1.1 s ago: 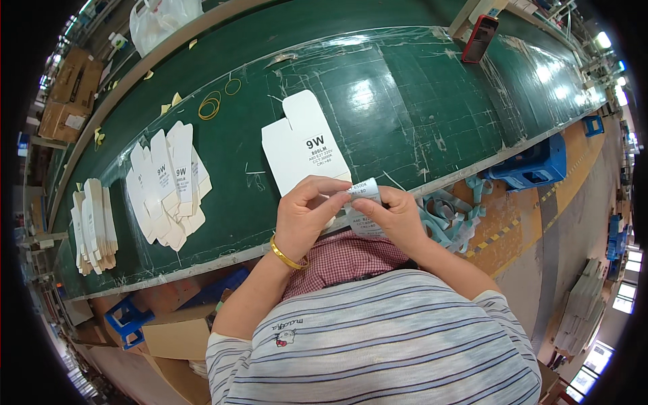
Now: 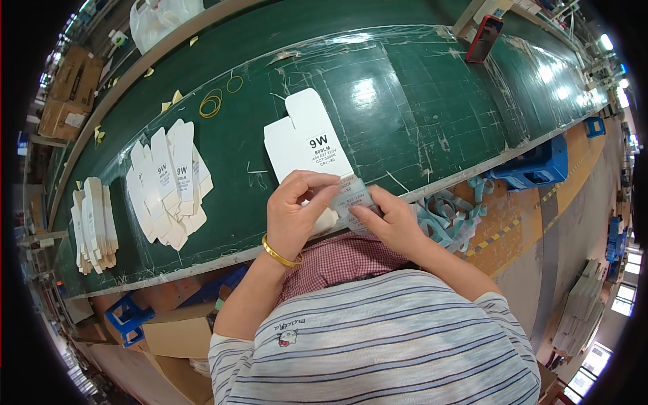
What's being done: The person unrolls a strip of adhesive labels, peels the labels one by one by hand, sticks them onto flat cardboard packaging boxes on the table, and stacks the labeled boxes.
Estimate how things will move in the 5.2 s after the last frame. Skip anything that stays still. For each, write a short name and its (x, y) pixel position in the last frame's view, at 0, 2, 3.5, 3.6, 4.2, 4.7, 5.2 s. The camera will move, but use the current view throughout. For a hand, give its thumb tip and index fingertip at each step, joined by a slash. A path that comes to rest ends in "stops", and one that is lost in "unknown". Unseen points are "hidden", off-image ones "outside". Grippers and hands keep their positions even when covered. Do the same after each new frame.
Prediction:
strip of labels on blue backing: (355, 206) (348, 197) (375, 223) (375, 223) (358, 217) (367, 212) (352, 207)
flat white 9W box: (309, 158) (309, 158) (306, 151) (305, 151) (142, 190) stops
left hand: (334, 195)/(336, 181) (309, 193)/(323, 167) (338, 176)/(335, 161) (337, 176)/(334, 165) (281, 223)/(278, 201) (349, 215)/(353, 196) (331, 195)/(331, 176)
right hand: (355, 209)/(361, 206) (346, 185)/(340, 192) (379, 213)/(375, 219) (378, 213)/(374, 219) (367, 214)/(364, 214) (367, 212)/(369, 210) (356, 203)/(353, 206)

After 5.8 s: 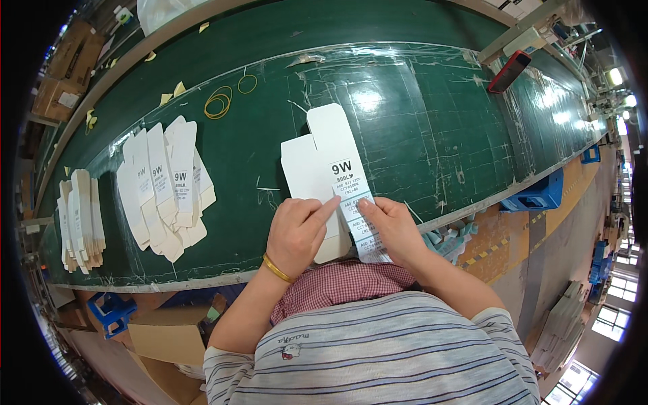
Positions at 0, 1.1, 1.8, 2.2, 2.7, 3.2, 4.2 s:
strip of labels on blue backing: (363, 225) (362, 224) (364, 229) (397, 240) (399, 233) (377, 234) (382, 237)
flat white 9W box: (322, 179) (322, 179) (322, 179) (322, 179) (323, 173) (145, 185) (145, 185)
left hand: (321, 220)/(336, 201) (327, 214)/(342, 194) (332, 204)/(355, 184) (333, 212)/(348, 193) (330, 208)/(332, 205) (242, 233)/(241, 211) (366, 234)/(369, 217)
right hand: (363, 204)/(353, 210) (362, 206)/(352, 215) (365, 228)/(358, 233) (406, 244)/(394, 242) (408, 231)/(397, 230) (389, 242)/(380, 236) (387, 228)/(390, 229)

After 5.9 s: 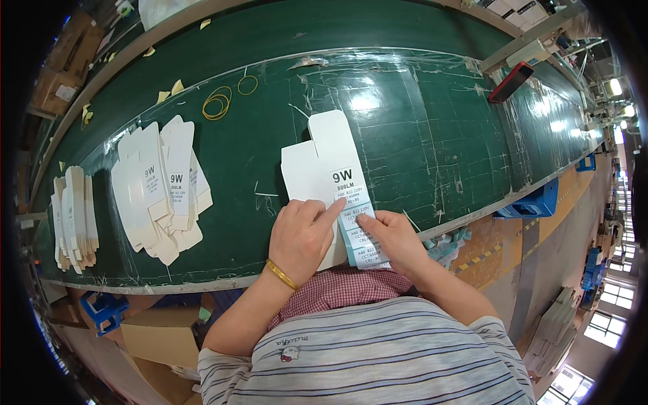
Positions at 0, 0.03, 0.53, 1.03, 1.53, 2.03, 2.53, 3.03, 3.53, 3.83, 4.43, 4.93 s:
strip of labels on blue backing: (362, 233) (363, 233) (362, 233) (363, 233) (373, 288) (383, 269) (387, 254) (379, 250) (380, 250) (369, 250) (388, 254) (380, 252)
flat white 9W box: (322, 186) (322, 186) (322, 186) (322, 186) (322, 186) (322, 173) (331, 172) (267, 154) (249, 127) (134, 193) (133, 198) (133, 198)
left hand: (327, 225)/(343, 204) (327, 225)/(343, 203) (331, 222)/(347, 198) (333, 219)/(350, 195) (326, 228)/(345, 208) (355, 206)/(352, 191) (362, 202)/(361, 197) (219, 188)/(209, 168) (225, 162)/(214, 142) (125, 234)/(113, 222) (377, 260)/(375, 240) (367, 253)/(368, 242)
right hand: (361, 218)/(354, 225) (361, 218)/(354, 225) (360, 218)/(353, 225) (361, 217)/(354, 227) (380, 284)/(380, 287) (391, 265)/(389, 264) (395, 242)/(396, 245) (392, 241)/(390, 244) (393, 243)/(387, 245) (384, 242)/(379, 241) (398, 252)/(398, 225) (384, 244)/(388, 241)

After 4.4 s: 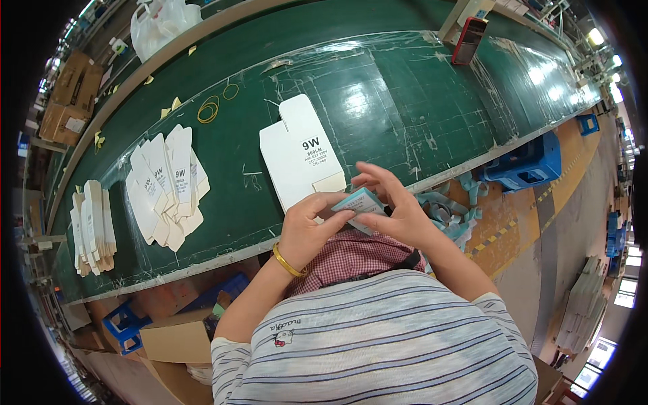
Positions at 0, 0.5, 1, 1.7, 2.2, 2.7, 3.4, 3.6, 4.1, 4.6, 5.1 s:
strip of labels on blue backing: (360, 209) (354, 208) (343, 197) (341, 197) (339, 196) (341, 198) (368, 219) (370, 221) (373, 213) (348, 210) (354, 211)
flat white 9W box: (301, 159) (301, 159) (301, 159) (301, 159) (301, 159) (301, 159) (301, 159) (298, 159) (267, 131) (136, 206) (136, 206)
left hand: (350, 216)/(347, 198) (340, 210)/(340, 200) (299, 187)/(299, 172) (302, 196)/(314, 173) (304, 193)/(315, 169) (308, 188)/(321, 164) (310, 194)/(319, 170) (323, 183)/(322, 156) (270, 160)/(265, 157) (265, 213)/(261, 191) (341, 214)/(345, 195)
right hand: (367, 204)/(364, 179) (356, 201)/(360, 197) (343, 187)/(337, 193) (337, 177)/(332, 186) (337, 176)/(332, 187) (337, 177)/(333, 189) (373, 212)/(367, 220) (376, 214)/(369, 219) (380, 205)/(373, 209) (356, 210)/(357, 213) (353, 212)/(359, 207)

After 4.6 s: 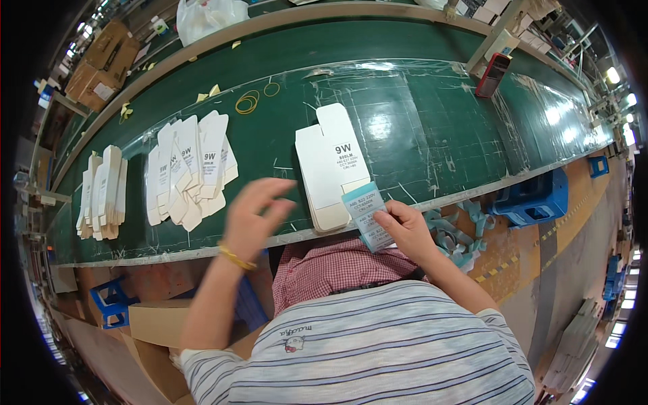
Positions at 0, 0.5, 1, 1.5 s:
left hand: (291, 207)/(290, 185) (364, 217)/(369, 200) (345, 193)/(347, 178) (320, 191)/(327, 175)
right hand: (377, 216)/(376, 220) (375, 217)/(379, 214) (365, 210)/(366, 213) (363, 191)/(358, 201)

